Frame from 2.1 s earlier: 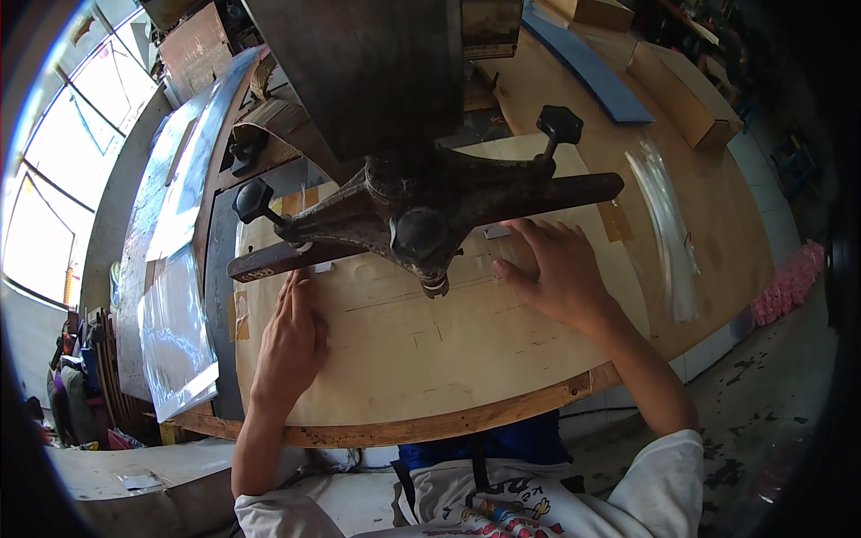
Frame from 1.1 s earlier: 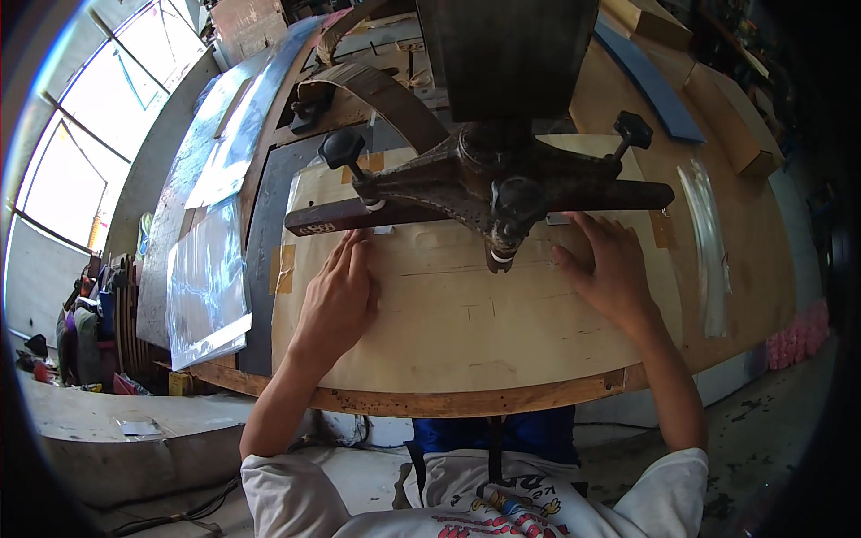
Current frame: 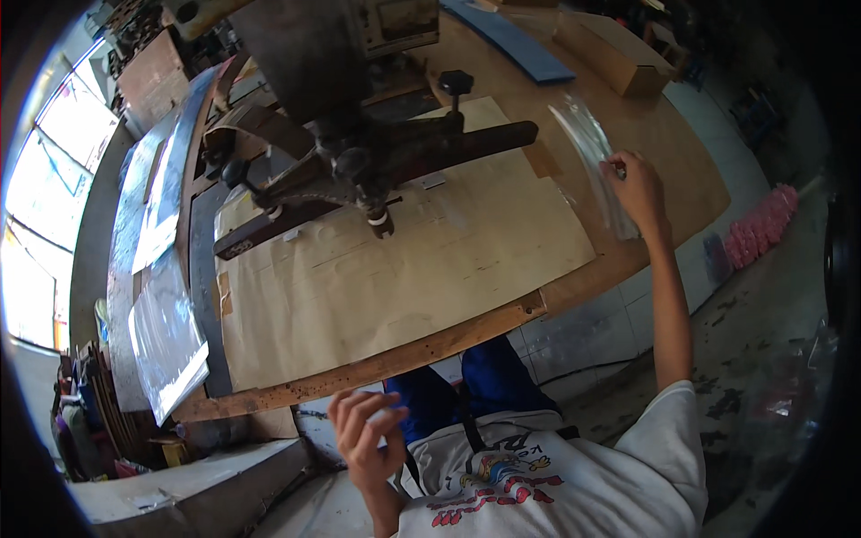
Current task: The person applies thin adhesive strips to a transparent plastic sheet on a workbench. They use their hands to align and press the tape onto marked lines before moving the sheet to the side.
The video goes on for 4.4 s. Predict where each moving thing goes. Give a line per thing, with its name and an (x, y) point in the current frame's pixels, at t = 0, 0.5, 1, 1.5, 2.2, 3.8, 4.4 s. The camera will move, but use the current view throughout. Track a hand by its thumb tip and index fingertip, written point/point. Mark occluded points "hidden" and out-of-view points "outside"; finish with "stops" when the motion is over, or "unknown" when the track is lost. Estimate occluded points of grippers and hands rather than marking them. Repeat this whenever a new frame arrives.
bunch of clear plastic strips: hidden hidden (612, 165) (680, 119) (415, 305) (404, 304) (404, 304)
thin clear plastic strip: hidden hidden hidden hidden hidden (403, 297) (386, 274)
left hand: (390, 414)/(401, 403) (418, 416)/(431, 404) (435, 422)/(449, 412) (420, 424)/(435, 414) (336, 371)/(320, 337) (373, 308)/(372, 286) (323, 294)/(330, 280)
right hand: (607, 161)/(614, 157) (606, 153)/(617, 144) (599, 145)/(610, 141) (677, 113)/(667, 113) (420, 306)/(414, 294) (426, 291)/(426, 278) (478, 261)/(455, 241)

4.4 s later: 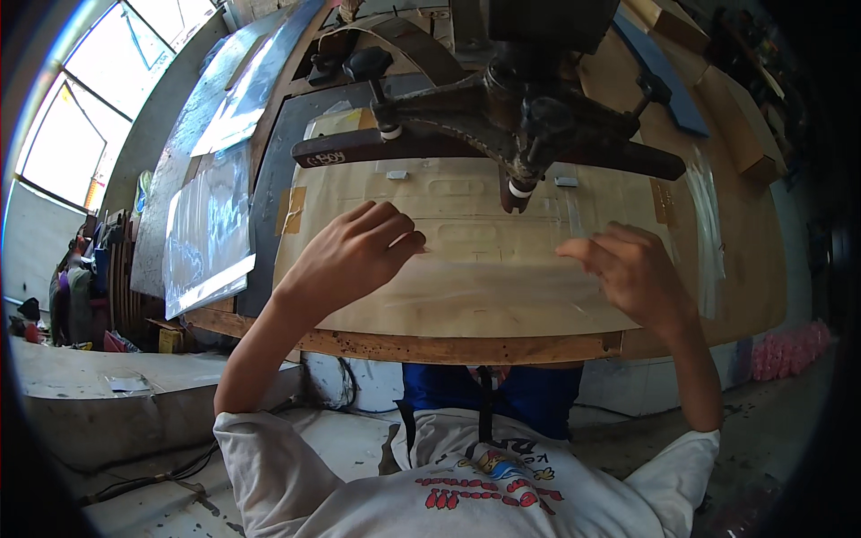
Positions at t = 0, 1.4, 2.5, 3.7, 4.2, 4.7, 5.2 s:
thin clear plastic strip: (487, 253) (482, 153) hidden hidden hidden hidden hidden
left hand: (411, 249)/(424, 238) (418, 205)/(434, 188) (405, 208)/(424, 193) stops
right hand: (578, 275)/(565, 246) (545, 218)/(539, 208) (542, 212)/(536, 200) stops

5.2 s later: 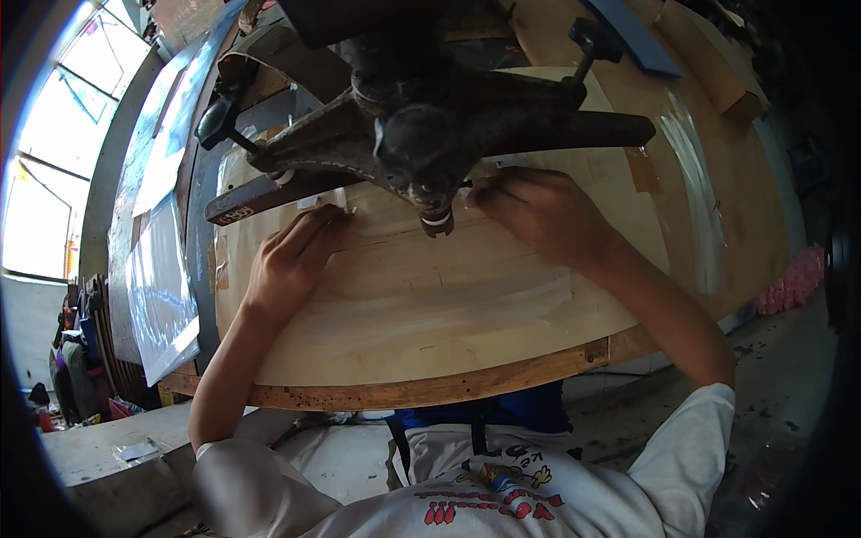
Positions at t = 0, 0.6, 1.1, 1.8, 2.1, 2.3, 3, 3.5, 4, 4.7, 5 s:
right hand: (493, 206)/(480, 195) (494, 207)/(479, 197) (493, 208)/(479, 196) (492, 207)/(479, 196) (494, 209)/(479, 196) (493, 207)/(478, 195) (585, 433)/(564, 428) (492, 314)/(502, 294) (493, 305)/(501, 289) (572, 333)/(588, 285) (528, 335)/(558, 257)

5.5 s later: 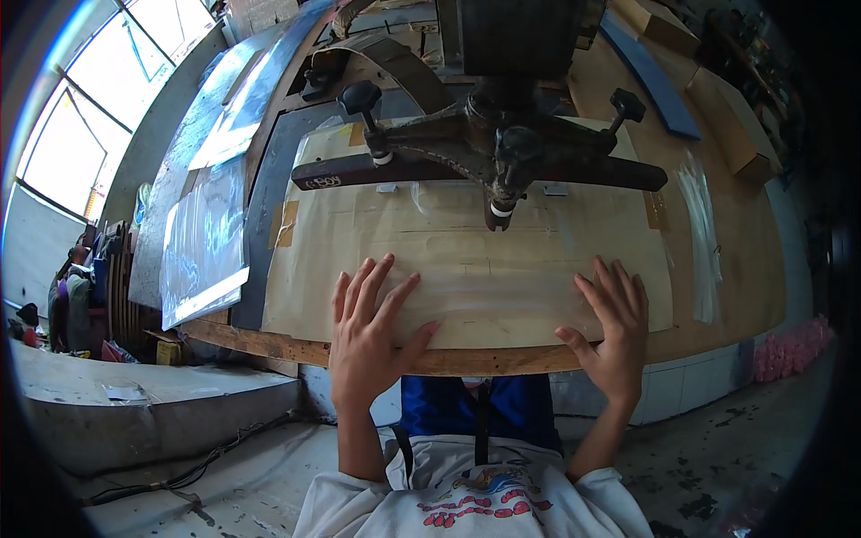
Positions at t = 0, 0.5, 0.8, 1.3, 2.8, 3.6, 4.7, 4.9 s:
transparent plastic sheet: (471, 233) (471, 233) (471, 233) (471, 233) (472, 245) (473, 335) hidden hidden
thin clear plastic strip: hidden hidden hidden hidden (476, 203) (492, 437) hidden hidden
left hand: (430, 319)/(414, 274) (430, 319)/(415, 273) (426, 317)/(413, 272) (422, 314)/(413, 269) (395, 258)/(407, 238) (432, 406)/(418, 368) (363, 406)/(354, 380) (228, 298)/(214, 274)
right hand: (551, 329)/(581, 273) (551, 328)/(581, 274) (552, 325)/(580, 273) (583, 301)/(596, 262) (553, 259)/(543, 243) (567, 381)/(559, 355) unknown

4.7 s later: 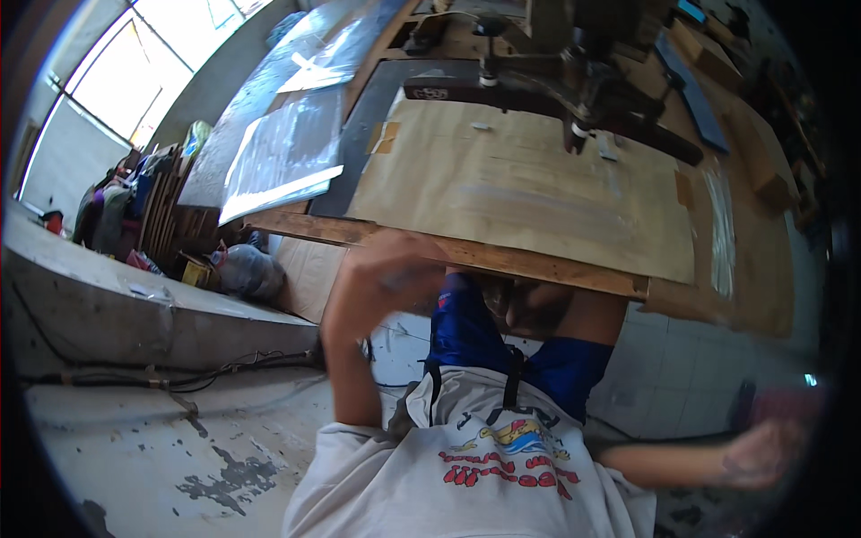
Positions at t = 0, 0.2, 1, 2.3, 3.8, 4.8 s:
transparent plastic sheet: (285, 155) (285, 155) (298, 139) (476, 235) (511, 149) (523, 166)
left hand: (439, 283)/(439, 254) (306, 193)/(298, 169) (336, 111)/(348, 90) (510, 233)/(530, 206) (440, 135)/(466, 114) (475, 127)/(477, 108)

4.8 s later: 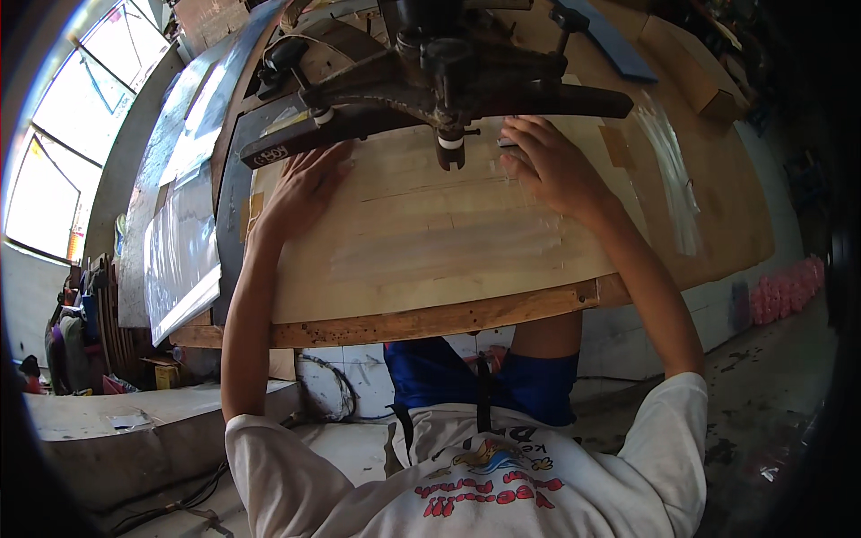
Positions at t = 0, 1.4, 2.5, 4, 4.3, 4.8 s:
left hand: (345, 164)/(344, 138) (333, 182)/(322, 151) (336, 186)/(326, 154) (342, 202)/(333, 168) (343, 202)/(333, 169) (380, 225)/(385, 200)
right hand: (502, 159)/(507, 128) (517, 151)/(522, 132) (498, 154)/(493, 121) (520, 174)/(515, 136) (519, 173)/(509, 138) (516, 198)/(508, 185)

